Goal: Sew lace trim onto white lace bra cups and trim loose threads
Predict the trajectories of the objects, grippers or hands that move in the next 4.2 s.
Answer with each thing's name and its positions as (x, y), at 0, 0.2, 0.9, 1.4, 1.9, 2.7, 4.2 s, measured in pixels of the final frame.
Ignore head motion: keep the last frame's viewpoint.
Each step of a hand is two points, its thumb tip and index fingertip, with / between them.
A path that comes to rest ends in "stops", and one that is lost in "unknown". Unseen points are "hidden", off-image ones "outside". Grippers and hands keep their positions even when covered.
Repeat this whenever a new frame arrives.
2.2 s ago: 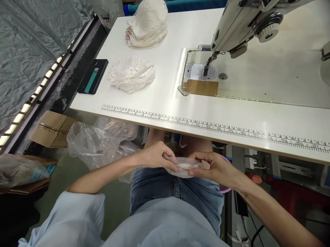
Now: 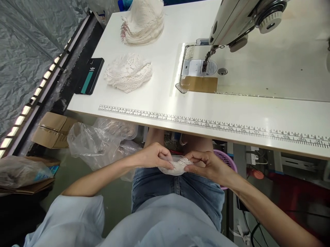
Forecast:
white lace and mesh bra cup: (177, 165) (177, 164) (175, 166) (175, 165) (176, 168) (176, 170) (178, 172)
left hand: (176, 171)/(172, 168) (175, 170)/(171, 167) (174, 172)/(168, 170) (178, 174)/(176, 168) (178, 173)/(176, 171) (180, 173)/(175, 174) (174, 179)/(176, 175)
right hand: (185, 169)/(182, 166) (186, 166)/(185, 159) (182, 167)/(183, 168) (181, 163)/(186, 166) (181, 167)/(180, 162) (182, 168)/(182, 171) (182, 177)/(180, 176)

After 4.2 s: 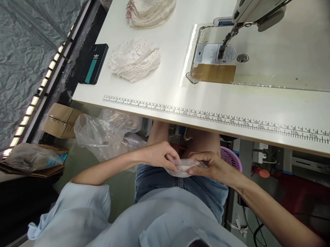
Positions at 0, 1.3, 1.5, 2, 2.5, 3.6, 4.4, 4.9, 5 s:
white lace and mesh bra cup: (184, 167) (182, 165) (183, 163) (183, 165) (182, 166) (181, 161) (181, 159) (210, 153) (217, 165)
left hand: (179, 173)/(181, 169) (180, 173)/(181, 168) (184, 169)/(180, 168) (184, 173)/(181, 169) (185, 169)/(166, 162) (180, 162)/(179, 160) (185, 161)/(190, 147) outside/(161, 6) (181, 21)/(177, 6)
right hand: (188, 171)/(185, 171) (183, 167)/(186, 170) (183, 166)/(187, 166) (189, 167)/(191, 163) (193, 167)/(190, 161) (190, 165)/(190, 167) (187, 158)/(188, 162) (221, 140)/(213, 147) (224, 141)/(214, 148)

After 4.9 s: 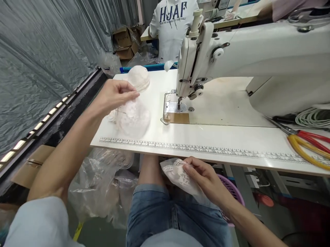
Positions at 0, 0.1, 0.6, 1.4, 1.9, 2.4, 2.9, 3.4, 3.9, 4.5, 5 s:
white lace and mesh bra cup: (181, 177) (188, 187) (181, 188) (178, 194) (181, 196) (182, 192) (184, 194) (183, 190) stops
left hand: (141, 97)/(139, 97) (148, 105)/(146, 97) (188, 190)/(181, 187) (186, 198)/(183, 197) (190, 201)/(183, 200) (191, 196)/(182, 196) (195, 197)/(185, 197) (192, 194)/(188, 192) (192, 194)/(184, 191) (190, 194)/(181, 192) (186, 184)/(180, 195)
right hand: (185, 165)/(184, 172) (187, 166)/(185, 173) (192, 178)/(191, 181) (188, 185)/(184, 186) (193, 184)/(193, 195) (225, 187)/(221, 189) (200, 186)/(199, 189) (197, 194)/(197, 190) (191, 193)/(190, 193) (191, 185)/(192, 191) (190, 184)/(192, 191)

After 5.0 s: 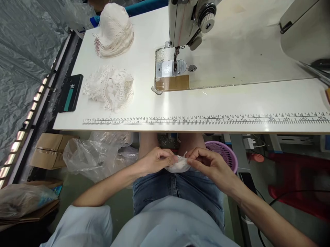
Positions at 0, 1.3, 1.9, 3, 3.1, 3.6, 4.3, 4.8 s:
left hand: (183, 159)/(178, 169) (184, 170)/(181, 168) (182, 169)/(177, 165) (182, 167)/(178, 164) (182, 166)/(179, 164) (183, 165)/(179, 164) (170, 174)/(171, 169) (171, 175)/(172, 168)
right hand: (187, 159)/(190, 165) (186, 163)/(193, 168) (185, 163)/(192, 169) (184, 163)/(193, 168) (184, 162)/(193, 168) (185, 166)/(183, 164) (180, 165)/(189, 173) (178, 164)/(188, 171)

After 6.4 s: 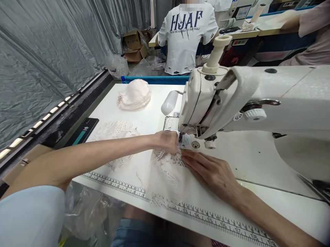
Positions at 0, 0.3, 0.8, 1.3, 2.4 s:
white lace and mesh bra cup: (168, 172) (168, 172) (166, 161) (171, 162) (168, 155)
left hand: (176, 155)/(173, 153) (175, 155)/(172, 153) (169, 132)/(165, 132) (172, 144)/(179, 148) (170, 141)/(178, 138)
right hand: (191, 163)/(182, 159) (194, 165)/(184, 163) (189, 162)/(181, 158) (190, 159)/(181, 154) (189, 154)/(181, 150)

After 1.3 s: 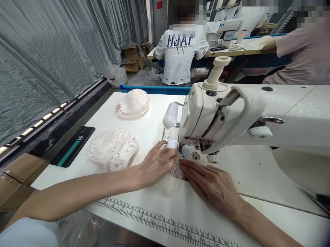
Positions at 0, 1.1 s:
white lace and mesh bra cup: (171, 175) (168, 167)
left hand: (171, 156)/(179, 160) (169, 152)/(178, 149)

